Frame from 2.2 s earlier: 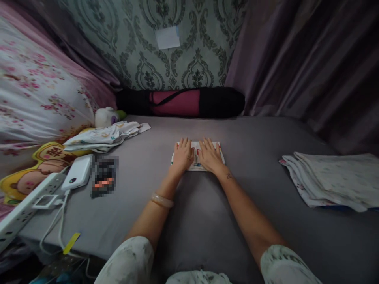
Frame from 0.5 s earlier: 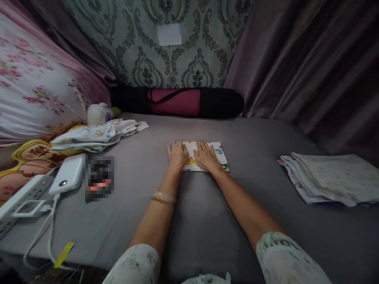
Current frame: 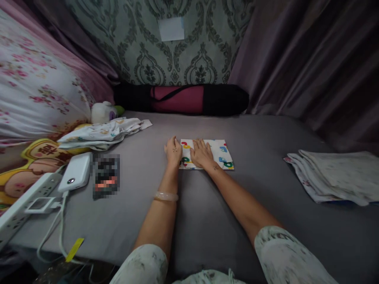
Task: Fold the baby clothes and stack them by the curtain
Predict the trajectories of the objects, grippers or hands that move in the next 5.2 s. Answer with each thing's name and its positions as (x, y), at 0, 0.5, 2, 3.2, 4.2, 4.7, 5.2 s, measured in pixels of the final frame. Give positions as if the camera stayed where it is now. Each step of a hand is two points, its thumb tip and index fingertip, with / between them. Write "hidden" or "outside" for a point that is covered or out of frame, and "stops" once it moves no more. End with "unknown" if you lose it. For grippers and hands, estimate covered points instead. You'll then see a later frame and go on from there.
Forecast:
folded white baby garment with colorful print: (205, 154) (205, 154) (204, 154) (218, 155) outside (359, 172) (352, 173)
left hand: (175, 140)/(176, 136) (169, 139)/(171, 136) (198, 151)/(196, 145) (206, 143)/(200, 133) (355, 171)/(345, 153) (341, 176)/(328, 161) (342, 182)/(336, 170)
right hand: (191, 148)/(194, 140) (181, 149)/(185, 142) (210, 148)/(210, 142) (235, 152)/(236, 154) outside outside outside

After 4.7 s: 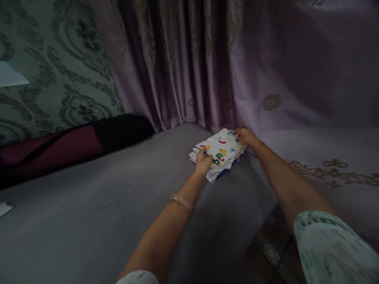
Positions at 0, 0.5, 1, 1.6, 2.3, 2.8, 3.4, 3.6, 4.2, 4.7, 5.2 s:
folded white baby garment with colorful print: (221, 147) (219, 148) (209, 150) stops
white lion-print long-sleeved baby shirt: outside outside outside outside outside outside outside outside (70, 216) (101, 205) (99, 212)
left hand: (213, 155)/(207, 147) (215, 159)/(211, 152) (193, 173)/(191, 168) (110, 198)/(116, 198) outside outside outside outside (83, 191)/(100, 191) (89, 204)/(101, 200) (90, 211)/(100, 204)
right hand: (239, 137)/(232, 135) (238, 142)/(232, 138) (227, 136)/(222, 133) (133, 188)/(134, 190) (106, 204)/(115, 209) (105, 204)/(114, 209) (105, 204)/(113, 210) (96, 195)/(99, 193) (106, 162)/(111, 160) (132, 176)/(127, 178) (108, 190)/(114, 190)

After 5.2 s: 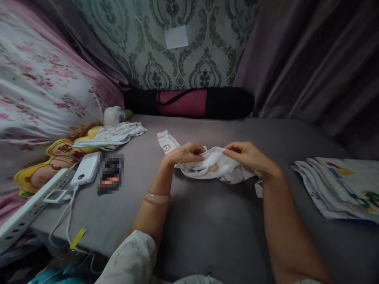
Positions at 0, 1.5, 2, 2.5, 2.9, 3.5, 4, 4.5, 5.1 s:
white lion-print long-sleeved baby shirt: (213, 165) (198, 121) (217, 127) (214, 132) (209, 140) hidden (202, 205) (202, 186) (200, 168)
left hand: (204, 160)/(207, 158) (147, 72)/(154, 81) (175, 79)/(173, 80) (165, 74)/(168, 79) (165, 76)/(169, 80) (48, 95)/(65, 74) (175, 144)/(174, 145) (180, 144)/(180, 146) (181, 135)/(181, 137)
right hand: (223, 153)/(221, 154) (287, 67)/(279, 71) (276, 78)/(271, 84) (273, 78)/(268, 84) (269, 82)/(264, 91) unknown

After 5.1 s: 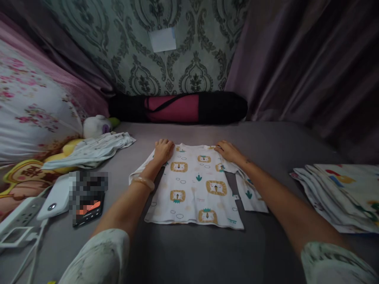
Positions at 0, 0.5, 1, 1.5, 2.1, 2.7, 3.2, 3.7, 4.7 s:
left hand: (173, 145)/(173, 146) (180, 146)/(179, 147) (181, 147)/(178, 143) (217, 155)/(221, 155) (224, 161)/(223, 152) (226, 164)/(224, 155) (229, 166)/(225, 154) (222, 165)/(224, 152) (166, 164)/(163, 154)
right hand: (216, 148)/(216, 148) (205, 145)/(206, 147) (222, 144)/(222, 142) (249, 190)/(250, 185) (276, 168)/(269, 167) (266, 161)/(265, 161) (272, 158)/(273, 157) (217, 157)/(217, 149) (252, 157)/(255, 152)

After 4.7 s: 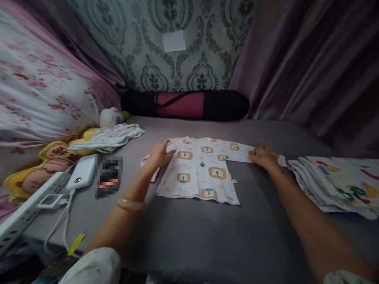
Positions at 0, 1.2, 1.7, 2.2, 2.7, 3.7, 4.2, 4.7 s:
left hand: (174, 151)/(171, 142) (133, 149)/(135, 150) (132, 150)/(131, 148) (134, 146)/(131, 138) (180, 155)/(180, 149) (164, 182)/(166, 174) (170, 155)/(168, 160) (171, 151)/(170, 153)
right hand: (251, 149)/(254, 146) (168, 150)/(171, 142) (168, 150)/(170, 142) (168, 149)/(170, 142) (201, 159)/(200, 151) (233, 189)/(229, 182) (232, 159)/(229, 158) (235, 157)/(230, 156)

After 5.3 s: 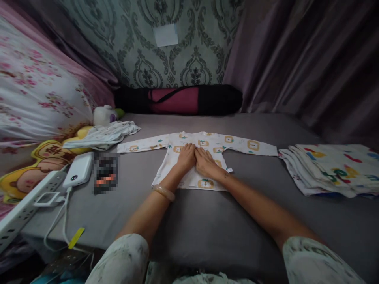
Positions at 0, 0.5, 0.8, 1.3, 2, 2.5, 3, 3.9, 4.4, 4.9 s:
left hand: (194, 152)/(196, 146) (191, 143)/(189, 137) (190, 141)/(186, 135) (192, 148)/(191, 142) (219, 154)/(223, 154) (221, 145)/(220, 139) (227, 149)/(222, 137) (197, 127)/(199, 133) (191, 135)/(189, 134) (181, 134)/(177, 132)
right hand: (197, 159)/(194, 149) (196, 142)/(198, 137) (197, 141)/(198, 135) (205, 151)/(202, 144) unknown

